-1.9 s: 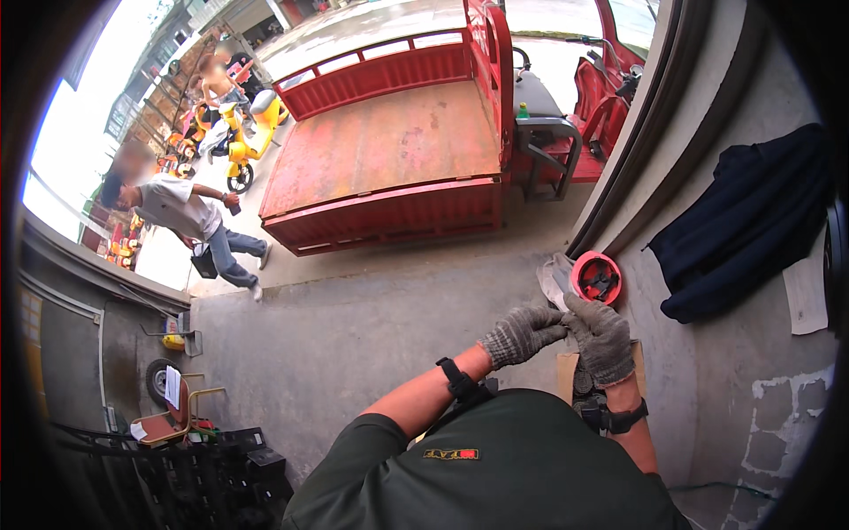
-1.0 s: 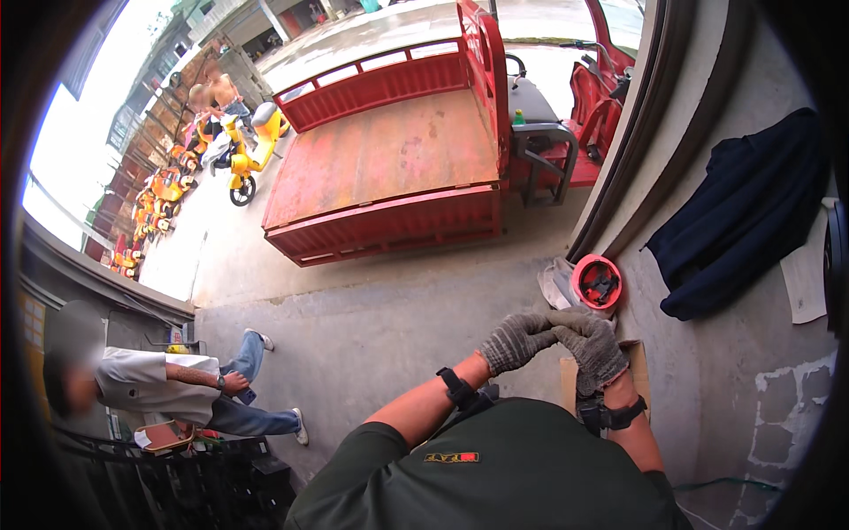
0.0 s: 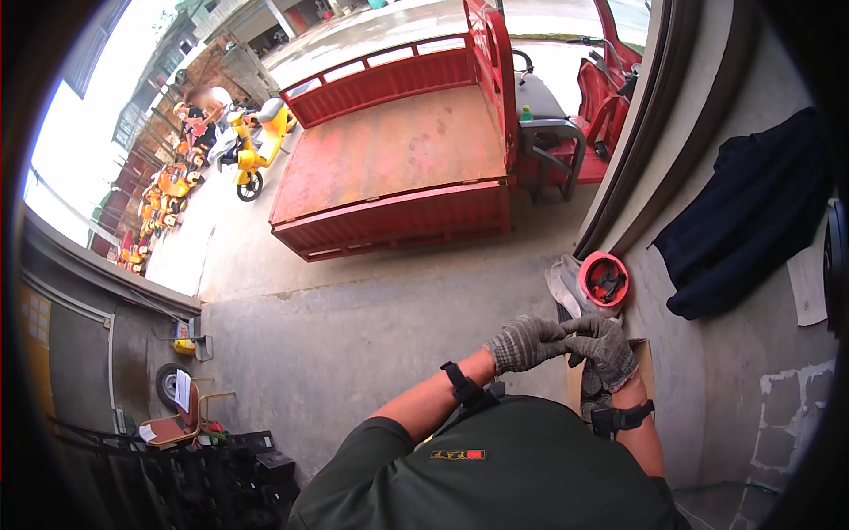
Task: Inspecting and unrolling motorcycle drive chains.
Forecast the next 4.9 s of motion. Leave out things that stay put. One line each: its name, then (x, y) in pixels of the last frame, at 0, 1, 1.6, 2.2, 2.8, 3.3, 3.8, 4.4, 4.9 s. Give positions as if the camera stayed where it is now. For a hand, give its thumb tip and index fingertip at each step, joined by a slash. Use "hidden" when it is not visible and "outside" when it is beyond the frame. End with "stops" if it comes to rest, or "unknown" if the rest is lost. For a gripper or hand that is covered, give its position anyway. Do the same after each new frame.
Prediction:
silver drive chain: (566, 338) hidden (557, 306) (554, 317) (541, 299) (521, 290) (527, 289) (526, 296) (526, 282)
gray tie strip: hidden hidden hidden hidden hidden hidden (543, 321) (545, 338) (545, 324)
left hand: (562, 351)/(558, 343) (547, 327)/(546, 325) (553, 311)/(562, 292) (566, 320)/(573, 299) (538, 305)/(540, 283) (522, 294)/(519, 274) (527, 291)/(524, 268) (528, 294)/(525, 264) (544, 304)/(534, 258)
right hand: (568, 343)/(565, 334) (543, 333)/(547, 320) (550, 324)/(579, 288) (553, 326)/(553, 306) (538, 306)/(535, 301) (521, 299)/(517, 296) (522, 293)/(513, 290) (530, 291)/(516, 298) (527, 295)/(517, 300)

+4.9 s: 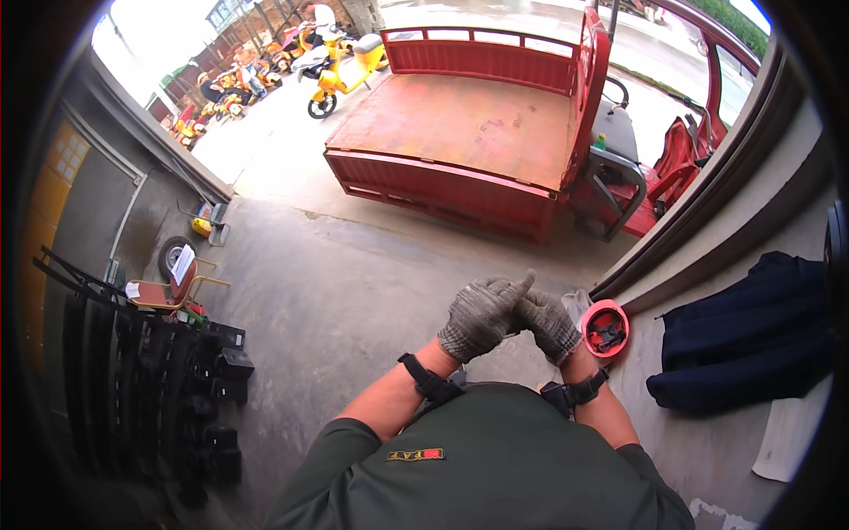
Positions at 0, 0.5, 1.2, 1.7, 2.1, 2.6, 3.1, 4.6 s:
silver drive chain: (518, 290) (525, 277) (527, 294) (507, 287) (509, 293) (528, 292) (523, 254) (608, 394)
gray tie strip: (518, 338) (524, 323) (531, 331) (541, 333) (549, 335) (558, 336) hidden hidden
left hand: (525, 318)/(532, 271) (502, 290)/(506, 279) (533, 304)/(537, 292) (507, 308)/(521, 312) (512, 305)/(521, 286) (527, 303)/(535, 293) (523, 266)/(535, 259) (592, 388)/(599, 392)
right hand: (514, 303)/(504, 304) (534, 283)/(513, 273) (533, 302)/(523, 265) (497, 291)/(486, 282) (515, 299)/(500, 270) (531, 294)/(509, 282) (542, 264)/(533, 238) (600, 382)/(603, 390)

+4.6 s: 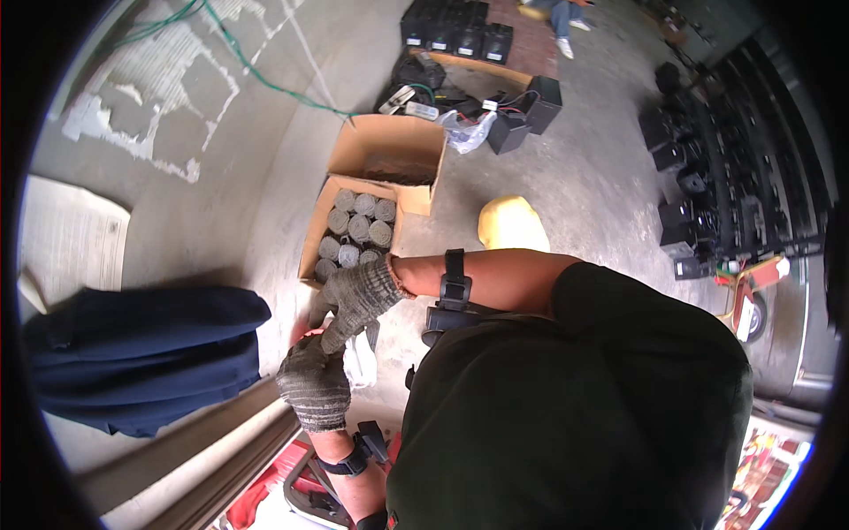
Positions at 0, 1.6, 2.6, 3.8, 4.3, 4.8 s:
silver drive chain: (318, 333) (356, 289) (352, 283) (338, 282) (348, 297) (340, 283)
left hand: (339, 342)/(329, 335) (365, 311)/(355, 299) (350, 297)/(339, 289) (342, 296)/(338, 285) (351, 308)/(341, 309) (355, 289)/(345, 275)
right hand: (330, 349)/(324, 332) (364, 291)/(345, 283) (353, 270)/(341, 280) (346, 254)/(324, 271) (344, 284)/(342, 291) (336, 265)/(317, 274)

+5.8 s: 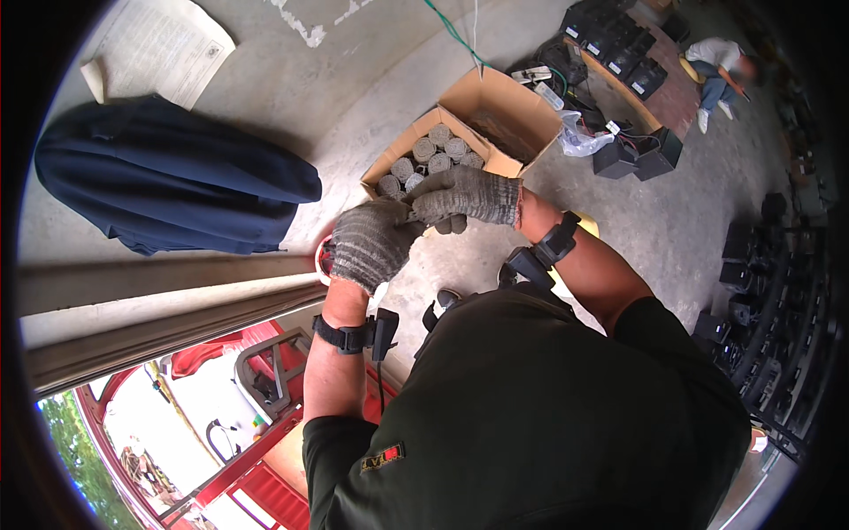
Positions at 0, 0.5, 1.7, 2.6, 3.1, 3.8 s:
silver drive chain: (410, 212) (413, 197) (414, 206) (419, 227) (429, 217) (400, 218)
left hand: (416, 227)/(403, 224) (416, 206)/(422, 197) (423, 224)/(428, 210) (407, 247)/(398, 247) (419, 221)/(426, 205) (407, 233)/(396, 224)
right hand: (419, 210)/(415, 214) (425, 173)/(399, 181) (422, 190)/(399, 195) (415, 197)/(422, 232) (430, 191)/(412, 203) (399, 184)/(385, 208)

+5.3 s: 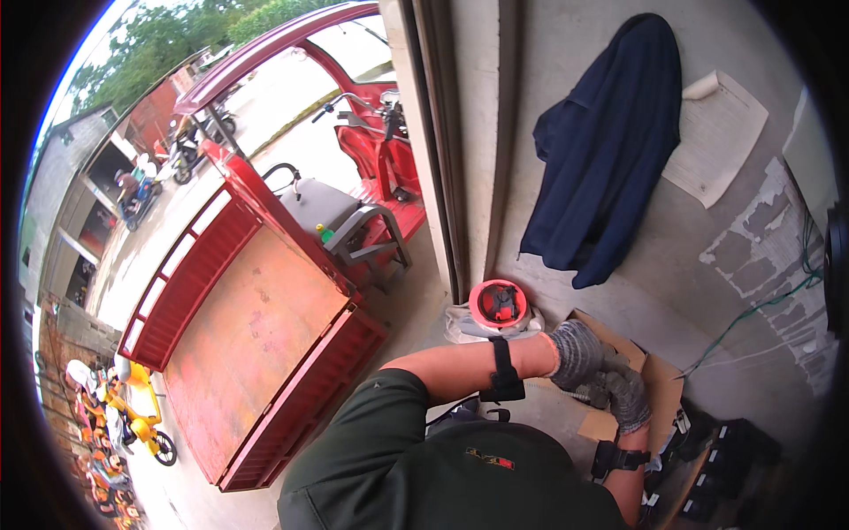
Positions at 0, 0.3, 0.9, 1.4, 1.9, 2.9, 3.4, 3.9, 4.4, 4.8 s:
silver drive chain: (600, 382) (629, 362) (614, 349) (605, 355) (629, 372) (626, 352) (628, 408) (623, 409) (628, 410) (632, 405)
gray tie strip: hidden hidden hidden hidden (604, 417) (609, 394) (605, 444) (593, 445) (606, 432) (607, 424)
left hand: (598, 384)/(604, 371) (625, 379)/(638, 359) (606, 352)/(601, 344) (588, 370)/(585, 353) (617, 391)/(626, 387) (617, 367)/(621, 360) (615, 420)/(620, 415) (609, 421)/(611, 412) (612, 417)/(615, 412) (622, 411)/(616, 405)
right hand: (611, 373)/(598, 367) (654, 370)/(626, 339) (633, 364)/(618, 355) (618, 369)/(597, 369) (636, 374)/(631, 354) (613, 414)/(607, 408) (628, 426)/(636, 408) (621, 423)/(625, 414) (626, 421)/(628, 412) (635, 415)/(637, 410)

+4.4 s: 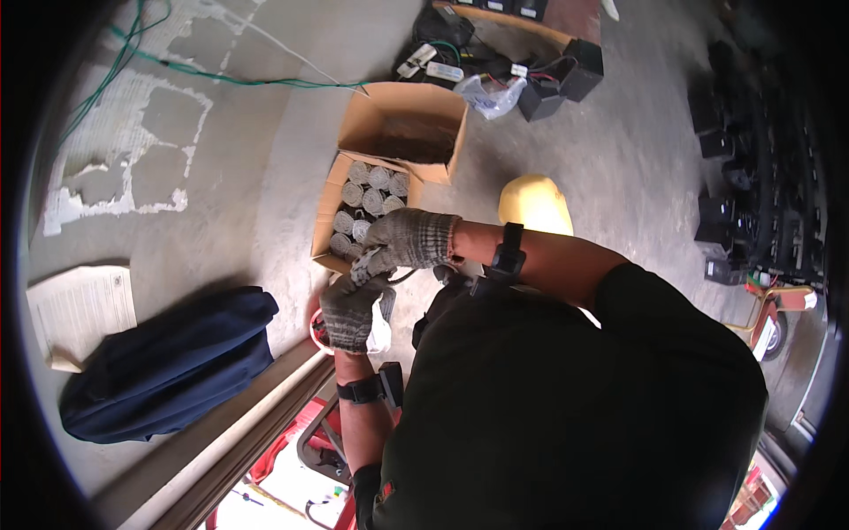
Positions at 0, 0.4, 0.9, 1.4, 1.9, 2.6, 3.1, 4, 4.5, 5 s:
silver drive chain: (365, 265) (362, 246) (342, 213) (391, 176) (399, 178) (409, 196) (424, 185) (429, 188) (412, 197) (417, 205)
gray tie strip: (402, 277) (393, 275) (369, 242) hidden hidden hidden (447, 186) (455, 188) (432, 202) (431, 196)
left hand: (378, 281)/(375, 272) (373, 258)/(369, 265) (351, 218)/(351, 233) (392, 181)/(392, 187) (407, 181)/(406, 187) (420, 198)/(414, 211) (431, 189)/(430, 190) (435, 194)/(431, 193) (418, 201)/(413, 197) (422, 205)/(414, 204)
right hand: (374, 281)/(367, 268) (372, 245)/(369, 233) (348, 207)/(347, 203) (390, 173)/(388, 170) (403, 173)/(398, 173) (412, 190)/(404, 189) (425, 183)/(422, 181) (427, 186)/(425, 186) (439, 202)/(434, 202) (435, 191)/(433, 191)

